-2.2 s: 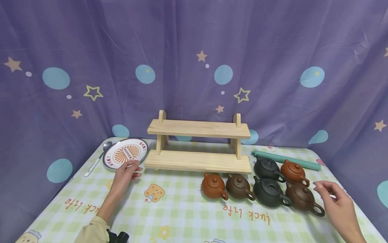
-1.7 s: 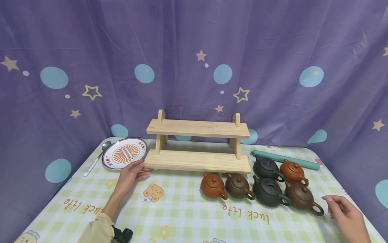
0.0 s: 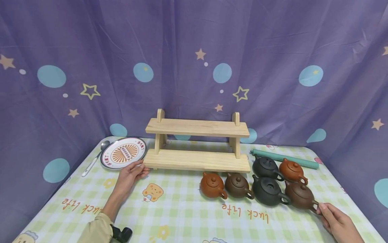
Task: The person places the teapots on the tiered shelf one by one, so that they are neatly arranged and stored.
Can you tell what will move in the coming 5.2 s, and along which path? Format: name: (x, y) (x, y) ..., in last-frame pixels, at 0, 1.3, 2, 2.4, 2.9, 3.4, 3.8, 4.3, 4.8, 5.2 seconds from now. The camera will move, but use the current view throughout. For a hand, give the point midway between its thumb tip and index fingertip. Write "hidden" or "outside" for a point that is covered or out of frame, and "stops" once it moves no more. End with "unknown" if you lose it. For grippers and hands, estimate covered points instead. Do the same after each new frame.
large brown clay teapot: (299, 194) (294, 180) (285, 170) (274, 163) (261, 157) (251, 150) (243, 145) (234, 142) (229, 139) (224, 136)
right hand: (314, 209) (309, 193) (298, 182) (287, 175) (275, 167) (263, 159) (255, 153) (245, 149) (239, 145) (234, 143)

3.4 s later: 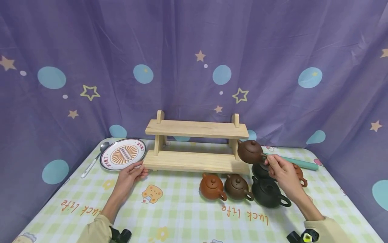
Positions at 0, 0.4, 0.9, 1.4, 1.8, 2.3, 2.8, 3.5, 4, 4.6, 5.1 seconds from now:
large brown clay teapot: (250, 151) (242, 146) (234, 143) (228, 140) (223, 138) (217, 136) (210, 133) (202, 130) (198, 128) (191, 124) (188, 122)
right hand: (263, 161) (254, 155) (244, 150) (239, 147) (234, 144) (226, 142) (221, 139) (211, 135) (206, 132) (199, 129) (195, 128)

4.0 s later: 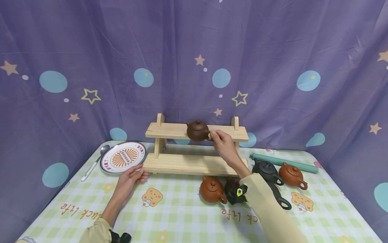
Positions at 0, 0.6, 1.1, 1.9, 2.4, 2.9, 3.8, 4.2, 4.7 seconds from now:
large brown clay teapot: (198, 131) (191, 127) (188, 125) (181, 126) stops
right hand: (206, 135) (198, 132) (195, 131) (187, 129) (184, 130) (185, 130) (202, 135) (210, 141) (226, 151)

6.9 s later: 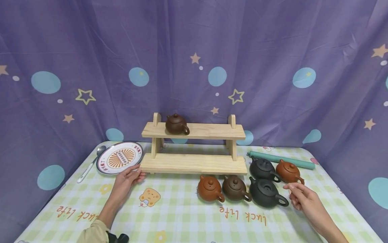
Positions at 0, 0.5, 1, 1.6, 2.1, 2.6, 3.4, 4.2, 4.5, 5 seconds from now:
large black clay teapot: (264, 192) (264, 192) (264, 192) (264, 192) (263, 192) (263, 191) (265, 191) (266, 188) (264, 186) (260, 179)
right hand: (281, 187) (281, 192) (280, 197) (277, 199) (278, 201) (278, 199) (279, 196) (282, 194) (282, 191) (277, 186)

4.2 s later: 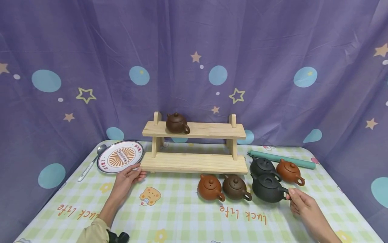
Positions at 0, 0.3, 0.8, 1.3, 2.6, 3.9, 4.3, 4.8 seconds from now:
large black clay teapot: (267, 188) (266, 185) (261, 179) (254, 169) (234, 151) (221, 136) (217, 134) (212, 130)
right hand: (283, 194) (282, 191) (278, 185) (269, 176) (249, 156) (234, 140) (230, 138) (224, 133)

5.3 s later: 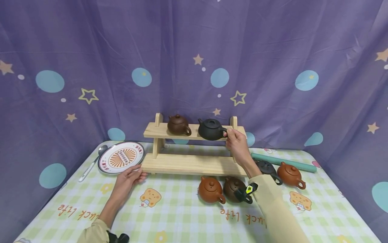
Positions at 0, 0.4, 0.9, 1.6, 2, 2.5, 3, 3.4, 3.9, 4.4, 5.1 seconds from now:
large black clay teapot: (211, 129) (209, 128) (206, 126) (202, 127) stops
right hand: (222, 133) (219, 131) (214, 129) (210, 130) (209, 130) (209, 131) (215, 130) (222, 135) (233, 151) (242, 170) (244, 187)

